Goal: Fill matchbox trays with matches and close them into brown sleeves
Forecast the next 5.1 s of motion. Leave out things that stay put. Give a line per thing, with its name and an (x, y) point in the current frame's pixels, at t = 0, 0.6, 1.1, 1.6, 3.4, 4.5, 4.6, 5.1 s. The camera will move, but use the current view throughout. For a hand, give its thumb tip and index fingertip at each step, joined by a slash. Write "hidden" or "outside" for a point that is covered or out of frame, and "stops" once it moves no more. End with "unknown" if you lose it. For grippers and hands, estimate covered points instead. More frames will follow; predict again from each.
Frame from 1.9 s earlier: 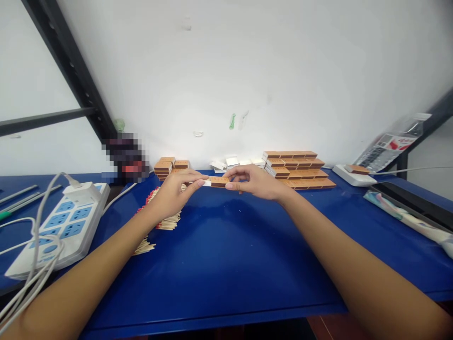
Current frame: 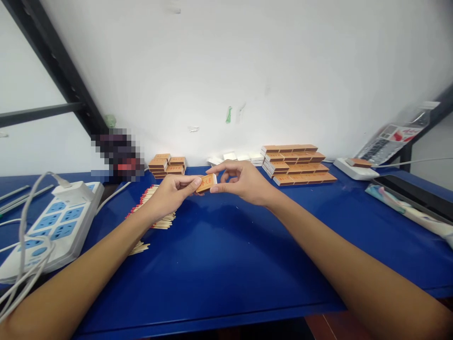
brown matchbox sleeve: (205, 183) (204, 187) (308, 128) (297, 163) (294, 165) stops
white tray full of matches: (214, 179) (208, 186) hidden hidden hidden hidden hidden hidden
white matchbox tray: (215, 161) (215, 161) (215, 161) (215, 161) (215, 161) (216, 158) (212, 162) (186, 151)
left hand: (205, 179)/(207, 189) (215, 187)/(212, 183) (207, 176)/(204, 177) (207, 178)/(205, 179) (171, 155)/(170, 155) (213, 156)/(213, 158) (213, 153)/(211, 156) (181, 154)/(179, 156)
right hand: (208, 192)/(207, 176) (202, 199)/(198, 186) (310, 129)/(315, 124) (301, 164)/(301, 161) (313, 161)/(322, 167) (262, 164)/(260, 168) (262, 164)/(260, 168) (226, 188)/(227, 191)

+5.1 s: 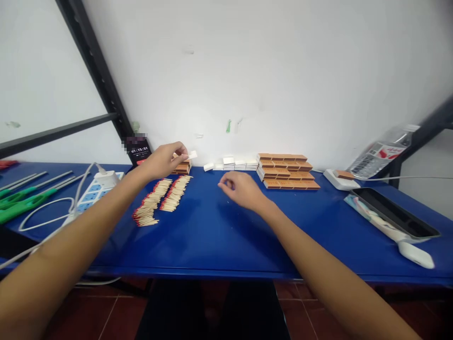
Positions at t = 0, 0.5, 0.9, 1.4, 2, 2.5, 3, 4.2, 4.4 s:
white matchbox tray: (191, 155) (188, 163) (184, 166) (211, 195) (214, 206) (212, 203) (211, 200) stops
small bunch of red-tipped matches: (168, 207) (167, 209) (177, 210) (222, 192) (218, 191) (217, 191) (216, 190) stops
left hand: (188, 157)/(186, 158) (187, 169)/(188, 160) (185, 171)/(185, 161) (209, 202)/(212, 186) (211, 215)/(209, 205) (209, 210)/(207, 202) (208, 207)/(207, 200) stops
right hand: (221, 186)/(221, 188) (168, 212)/(173, 211) (181, 212)/(186, 212) (219, 194)/(223, 195) (220, 192)/(223, 193) (223, 193)/(225, 195) (219, 191)/(224, 195) (218, 195)/(219, 199) (227, 194)/(227, 196)

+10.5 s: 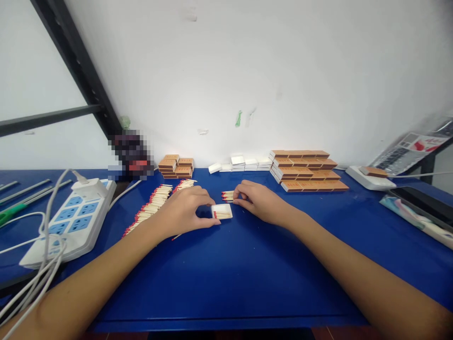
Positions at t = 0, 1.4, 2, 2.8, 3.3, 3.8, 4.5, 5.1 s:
right hand: (236, 200)/(237, 202) (228, 203)/(227, 206) (233, 196)/(233, 196) (236, 198)/(236, 200) (234, 197)/(235, 201) (229, 203)/(230, 205) (236, 196)/(236, 197) (236, 197)/(240, 201)

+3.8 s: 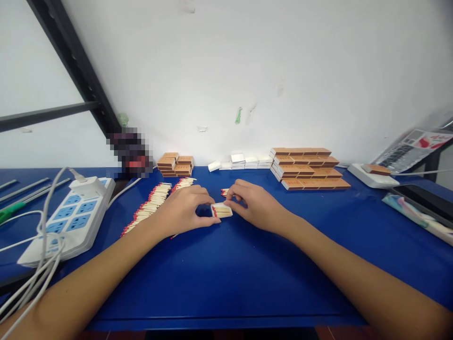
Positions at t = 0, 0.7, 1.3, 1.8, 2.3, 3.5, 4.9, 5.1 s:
right hand: (229, 201)/(230, 203) (236, 194)/(236, 195) (236, 195)/(240, 199) (229, 203)/(230, 207) (233, 198)/(232, 198) (232, 196)/(235, 198) (234, 194)/(231, 193) (233, 196)/(231, 197)

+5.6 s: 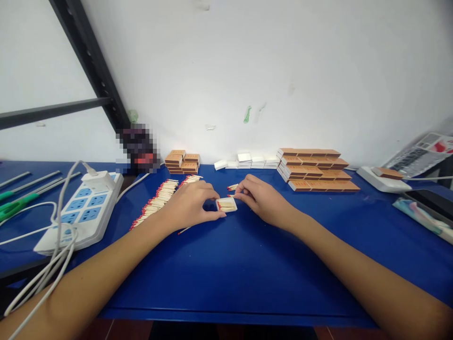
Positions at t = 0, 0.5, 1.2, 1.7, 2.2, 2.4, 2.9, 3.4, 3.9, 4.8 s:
right hand: (238, 194)/(238, 198) (240, 191)/(232, 187) (240, 193)/(234, 191) (239, 194)/(237, 195) (235, 194)/(237, 197) (230, 200)/(230, 204) (231, 204)/(233, 205) (233, 204)/(235, 209) (239, 192)/(231, 188) (240, 192)/(231, 188)

